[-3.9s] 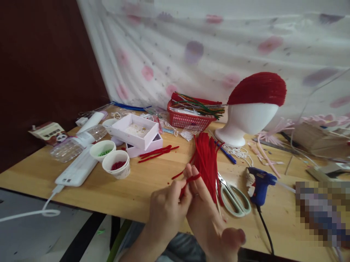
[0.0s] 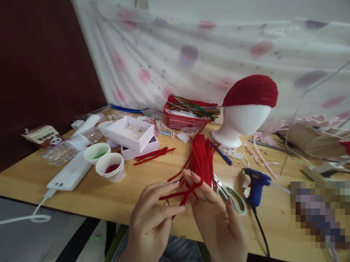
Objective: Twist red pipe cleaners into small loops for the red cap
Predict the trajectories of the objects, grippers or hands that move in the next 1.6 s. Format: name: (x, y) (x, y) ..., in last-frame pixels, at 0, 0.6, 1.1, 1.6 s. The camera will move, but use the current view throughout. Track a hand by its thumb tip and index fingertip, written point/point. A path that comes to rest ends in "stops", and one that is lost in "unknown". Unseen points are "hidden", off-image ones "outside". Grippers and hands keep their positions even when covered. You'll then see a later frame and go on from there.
red pipe cleaner: (186, 195) (174, 199) (180, 190) (175, 193)
left hand: (166, 204)/(184, 213) (176, 195)/(179, 196) (170, 206)/(181, 199) (180, 198)/(187, 209)
right hand: (231, 199)/(202, 179) (189, 201)/(174, 186) (201, 209)/(192, 172) (208, 207)/(191, 171)

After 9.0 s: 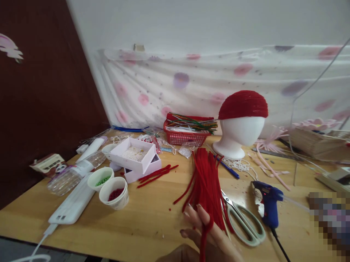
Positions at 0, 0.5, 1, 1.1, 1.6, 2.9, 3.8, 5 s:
red pipe cleaner: hidden (197, 229) (204, 228) (207, 224) (206, 211) (220, 226) (212, 236) (221, 224)

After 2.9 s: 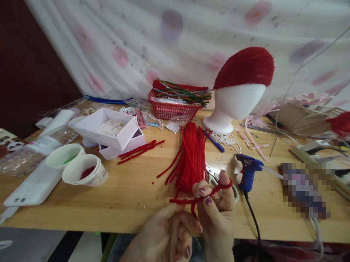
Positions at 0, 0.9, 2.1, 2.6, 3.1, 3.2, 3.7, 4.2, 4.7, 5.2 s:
red pipe cleaner: (201, 198) (192, 209) (202, 196) (202, 212) (202, 208) (202, 209) (203, 199) (181, 187) (180, 185) (188, 188)
left hand: (186, 208)/(196, 229) (182, 214)/(187, 220) unknown
right hand: (209, 195)/(223, 173) (201, 205)/(209, 177) (202, 187)/(211, 172) (207, 195)/(215, 175) (202, 201)/(207, 176) (201, 199)/(208, 176) (208, 200)/(218, 175) (196, 222)/(204, 174) (184, 202)/(207, 167) (180, 192)/(209, 164)

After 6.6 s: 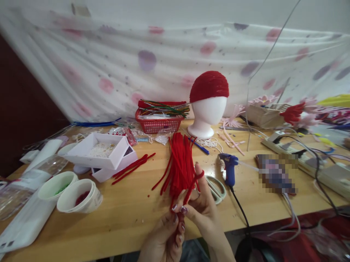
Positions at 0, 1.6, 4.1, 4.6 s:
left hand: (177, 217)/(179, 214) (177, 210)/(180, 206) unknown
right hand: (184, 205)/(197, 165) (188, 197)/(208, 164) (183, 206)/(207, 172) (187, 200)/(214, 173)

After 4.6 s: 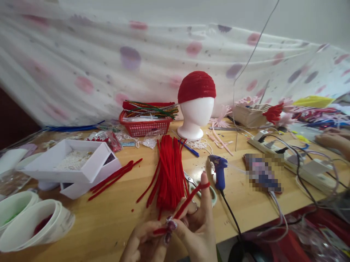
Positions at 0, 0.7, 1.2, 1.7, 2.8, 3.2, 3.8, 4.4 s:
red pipe cleaner: (183, 207) (178, 198) (176, 206) (176, 199) (173, 202) (168, 206) (166, 211) (166, 210)
right hand: (173, 218)/(203, 179) (170, 205)/(192, 168) (168, 214)/(191, 169) (164, 209)/(194, 168) (156, 216)/(194, 170) (156, 218)/(181, 173) (154, 222)/(180, 171) (154, 228)/(183, 172)

